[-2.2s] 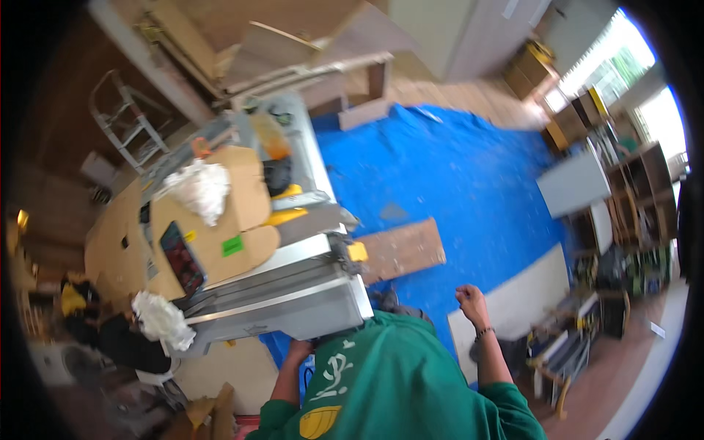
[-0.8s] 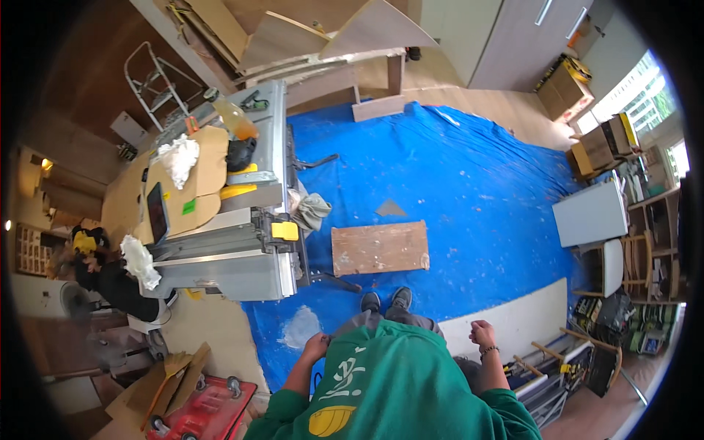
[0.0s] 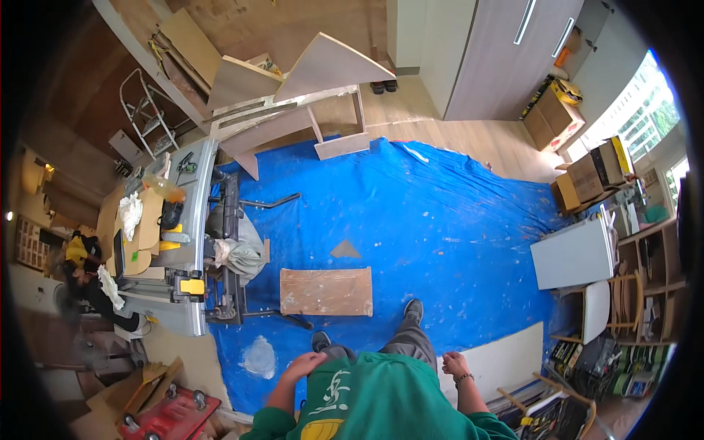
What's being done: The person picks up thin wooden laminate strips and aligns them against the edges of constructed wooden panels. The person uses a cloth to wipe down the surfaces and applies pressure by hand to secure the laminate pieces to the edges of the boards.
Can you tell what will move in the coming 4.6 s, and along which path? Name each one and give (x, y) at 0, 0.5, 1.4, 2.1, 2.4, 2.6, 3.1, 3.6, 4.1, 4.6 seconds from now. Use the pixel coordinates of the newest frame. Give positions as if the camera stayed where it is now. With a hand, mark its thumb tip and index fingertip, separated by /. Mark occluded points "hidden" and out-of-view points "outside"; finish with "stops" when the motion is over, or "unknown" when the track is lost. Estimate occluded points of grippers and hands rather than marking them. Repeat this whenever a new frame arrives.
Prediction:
left hand: (322, 356)/(320, 358) (382, 329)/(374, 335) (377, 248)/(384, 254) (375, 224)/(371, 232) (345, 235)/(350, 242) (317, 226)/(328, 232) (293, 236)/(299, 237) (283, 259)/(284, 261) (266, 203)/(267, 205) (279, 176)/(282, 182)
right hand: (444, 356)/(443, 357) (490, 323)/(489, 324) (480, 227)/(480, 230) (429, 155)/(429, 157) (392, 150)/(392, 154) (360, 146)/(366, 147) (311, 136)/(313, 139) (309, 105)/(309, 103) (364, 59)/(367, 53) (340, 43)/(335, 28)

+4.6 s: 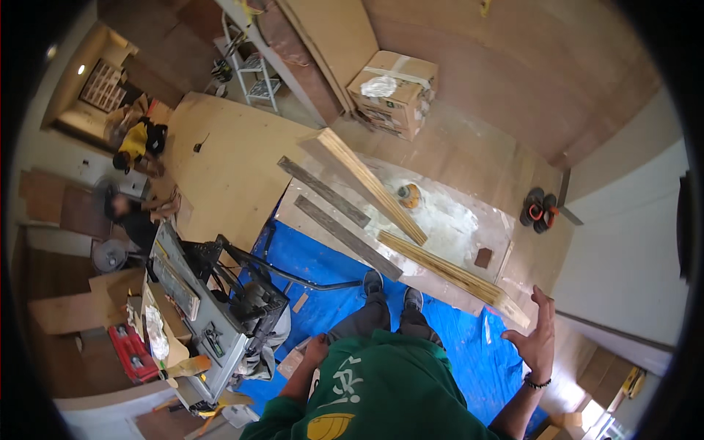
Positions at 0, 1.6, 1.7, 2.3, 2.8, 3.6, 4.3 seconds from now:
left hand: (326, 338)/(326, 341) (300, 324)/(299, 319) (300, 324)/(299, 319) (324, 327)/(324, 325) (332, 326)/(331, 329) (327, 279)/(330, 286) (337, 285)/(338, 288)
right hand: (502, 336)/(535, 288) (497, 338)/(510, 317) (498, 339)/(512, 317) (514, 330)/(520, 326) (515, 303)/(524, 309) (375, 287)/(384, 284) (389, 304)/(400, 309)

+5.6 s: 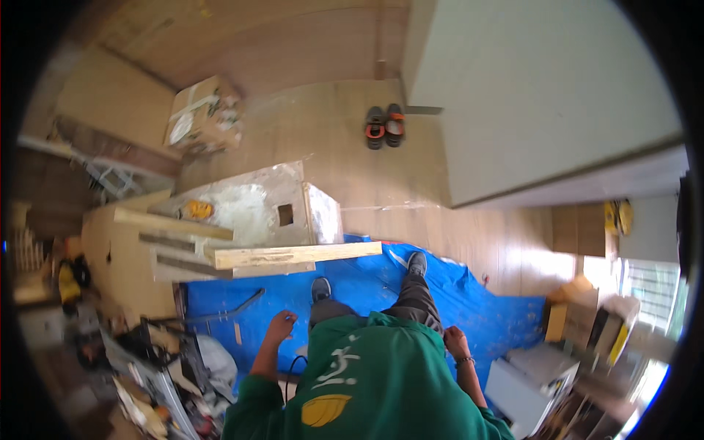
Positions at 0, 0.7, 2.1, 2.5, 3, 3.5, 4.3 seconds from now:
left hand: (293, 322)/(295, 318) (394, 299)/(399, 305) (406, 219)/(411, 219) (360, 179)/(369, 180) (316, 153)/(325, 151) (278, 172)/(285, 169) (238, 125)/(245, 124)
right hand: (444, 330)/(444, 334) (480, 135)/(486, 141) (337, 93)/(339, 93) (306, 74)/(306, 76) (243, 83)/(244, 83) (175, 135)/(177, 134) (146, 244)/(144, 248)

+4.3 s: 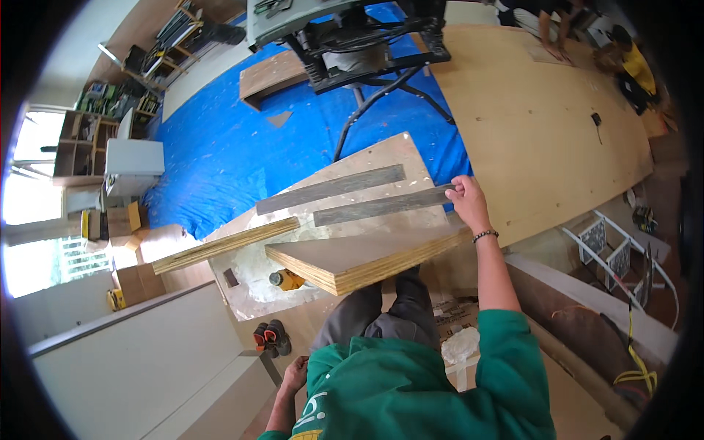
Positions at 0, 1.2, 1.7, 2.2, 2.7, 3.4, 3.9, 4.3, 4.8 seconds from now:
dark wood-grain laminate strip: (330, 188) (334, 174) (352, 164) (374, 155) (396, 180) (362, 299) (347, 350) (298, 343) (263, 259)
left hand: (308, 361)/(309, 360) (296, 358)/(296, 354) (297, 342)/(299, 339) (264, 320)/(267, 318) (304, 281)/(307, 267) (387, 337)/(381, 268) (231, 356)/(248, 317) (216, 325)/(223, 300) (303, 281)/(280, 265)
right hand: (448, 191)/(454, 183) (405, 170)/(402, 163) (419, 178)/(418, 161) (422, 177)/(424, 160) (467, 238)/(470, 211) (499, 338)/(496, 304) (490, 360)/(469, 329) (447, 397)/(437, 359) (498, 407)/(499, 343)

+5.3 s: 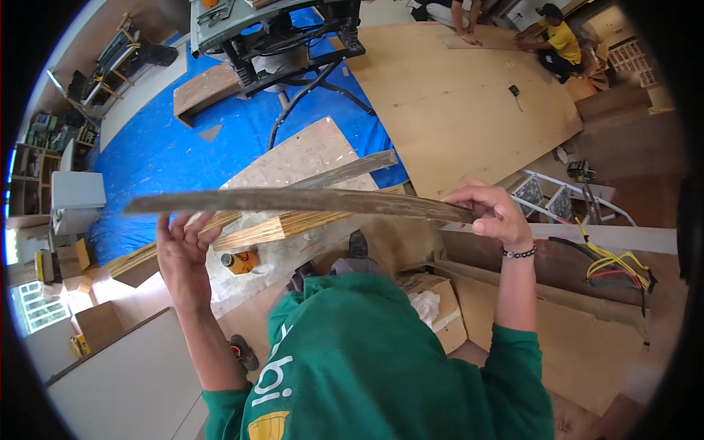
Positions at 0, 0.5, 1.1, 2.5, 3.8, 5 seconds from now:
dark wood-grain laminate strip: (308, 200) (368, 192) (347, 290) (303, 188) (258, 163) (323, 186)
left hand: (165, 238)/(173, 204) (160, 246)/(167, 203) (163, 329)/(134, 259) (136, 280)/(140, 262) (135, 300)/(140, 272) (183, 282)/(179, 248)
right hand: (479, 227)/(450, 202) (486, 181)/(460, 174) (400, 218)/(392, 197) (384, 190)/(383, 189) (397, 189)/(396, 188) (428, 183)/(428, 183)

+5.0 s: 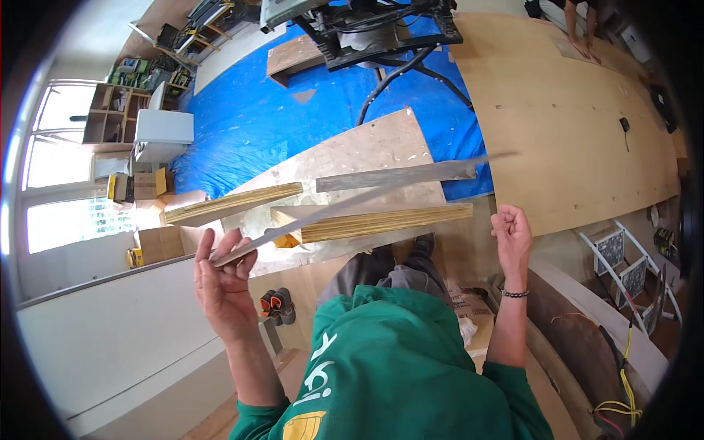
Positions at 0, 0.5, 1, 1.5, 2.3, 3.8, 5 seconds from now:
dark wood-grain laminate strip: (357, 199) (353, 194) (346, 194) (351, 227) (359, 252) (412, 268) (508, 179)
left hand: (193, 268)/(203, 234) (188, 270)/(197, 239) (197, 259)/(207, 230) (233, 247)/(243, 221) (293, 274)/(278, 223) (337, 299)/(321, 261) (314, 263)/(273, 232)
right hand: (496, 214)/(497, 213) (469, 206)/(469, 201) (474, 200)/(473, 200) (487, 223)/(521, 200) (442, 274)/(442, 235) (497, 284)/(495, 250) (514, 233)/(519, 211)

